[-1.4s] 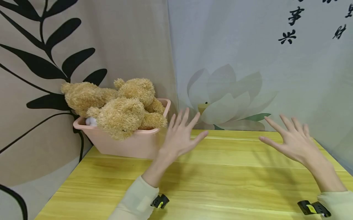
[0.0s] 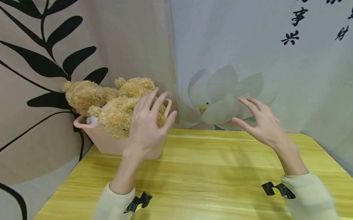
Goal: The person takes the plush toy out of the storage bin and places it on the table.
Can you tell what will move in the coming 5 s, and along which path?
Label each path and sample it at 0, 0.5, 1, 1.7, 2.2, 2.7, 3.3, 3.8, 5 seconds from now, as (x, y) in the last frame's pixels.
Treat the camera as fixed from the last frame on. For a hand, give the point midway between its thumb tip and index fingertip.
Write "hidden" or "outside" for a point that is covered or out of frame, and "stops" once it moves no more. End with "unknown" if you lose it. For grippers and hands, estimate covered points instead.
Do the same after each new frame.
pink plastic storage bin: (125, 136) (125, 136) (125, 136) (125, 136) (126, 136) (119, 134) (135, 136) (143, 136) (154, 134)
tan teddy bear: (121, 117) (121, 117) (121, 117) (121, 117) (121, 117) (121, 117) (139, 118) (150, 117) (168, 105)
left hand: (168, 103) (136, 98) (107, 101) (93, 122) (97, 128) (99, 128) (118, 129) (128, 129) (138, 129)
right hand: (232, 110) (215, 109) (201, 111) (188, 109) (178, 103) (152, 102) (137, 113) (149, 114) (171, 93)

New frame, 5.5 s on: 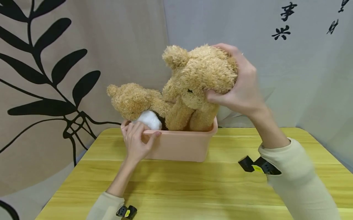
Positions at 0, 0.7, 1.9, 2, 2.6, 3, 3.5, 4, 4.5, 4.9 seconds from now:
tan teddy bear: (199, 86) (244, 67) (251, 107) (250, 112) (240, 123) (240, 124) (239, 123) stops
right hand: (207, 68) (259, 45) (256, 82) (254, 86) (241, 103) (243, 104) (243, 99) (244, 97) (246, 92) (239, 89)

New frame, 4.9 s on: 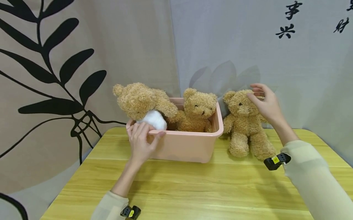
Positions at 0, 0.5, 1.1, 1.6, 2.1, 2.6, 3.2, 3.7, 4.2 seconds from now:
tan teddy bear: (197, 114) (197, 114) (197, 114) (194, 114) (193, 115) (194, 111) (198, 103) (216, 87) (241, 74)
right hand: (246, 89) (223, 88) (203, 98) (196, 102) (193, 108) (194, 101) (203, 87) (229, 65) (260, 49)

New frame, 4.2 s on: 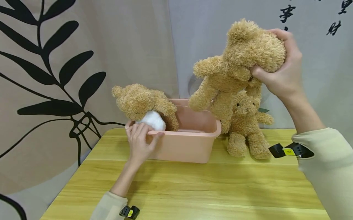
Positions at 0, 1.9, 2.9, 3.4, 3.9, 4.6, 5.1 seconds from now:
tan teddy bear: (236, 75) (311, 107) (304, 127) (296, 125) (293, 126) stops
right hand: (255, 50) (322, 78) (305, 100) (298, 103) unknown

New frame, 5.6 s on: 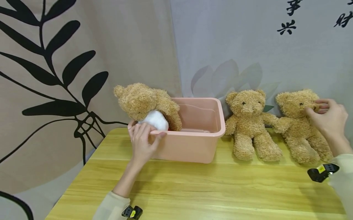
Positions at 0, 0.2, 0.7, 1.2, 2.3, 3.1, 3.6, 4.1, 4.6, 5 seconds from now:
tan teddy bear: (301, 126) (293, 126) stops
tan teddy bear: (148, 103) (148, 103) (148, 103) (148, 103) (148, 103) (148, 103) (155, 97) (179, 108) (179, 109) (175, 109)
right hand: (309, 105) (305, 100) (281, 92) (248, 93) (181, 104) (166, 105) (176, 94) (197, 101) (189, 104) (170, 98)

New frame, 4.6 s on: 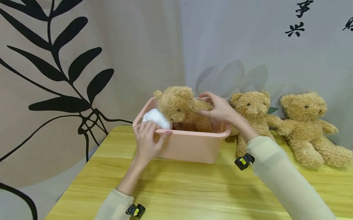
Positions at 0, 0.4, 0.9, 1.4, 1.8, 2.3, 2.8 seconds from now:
tan teddy bear: (185, 108) (181, 109) (178, 110) (189, 100) (198, 90) (225, 66) hidden
right hand: (195, 104) (176, 97) (169, 102) (182, 87) (199, 69) (239, 40) unknown

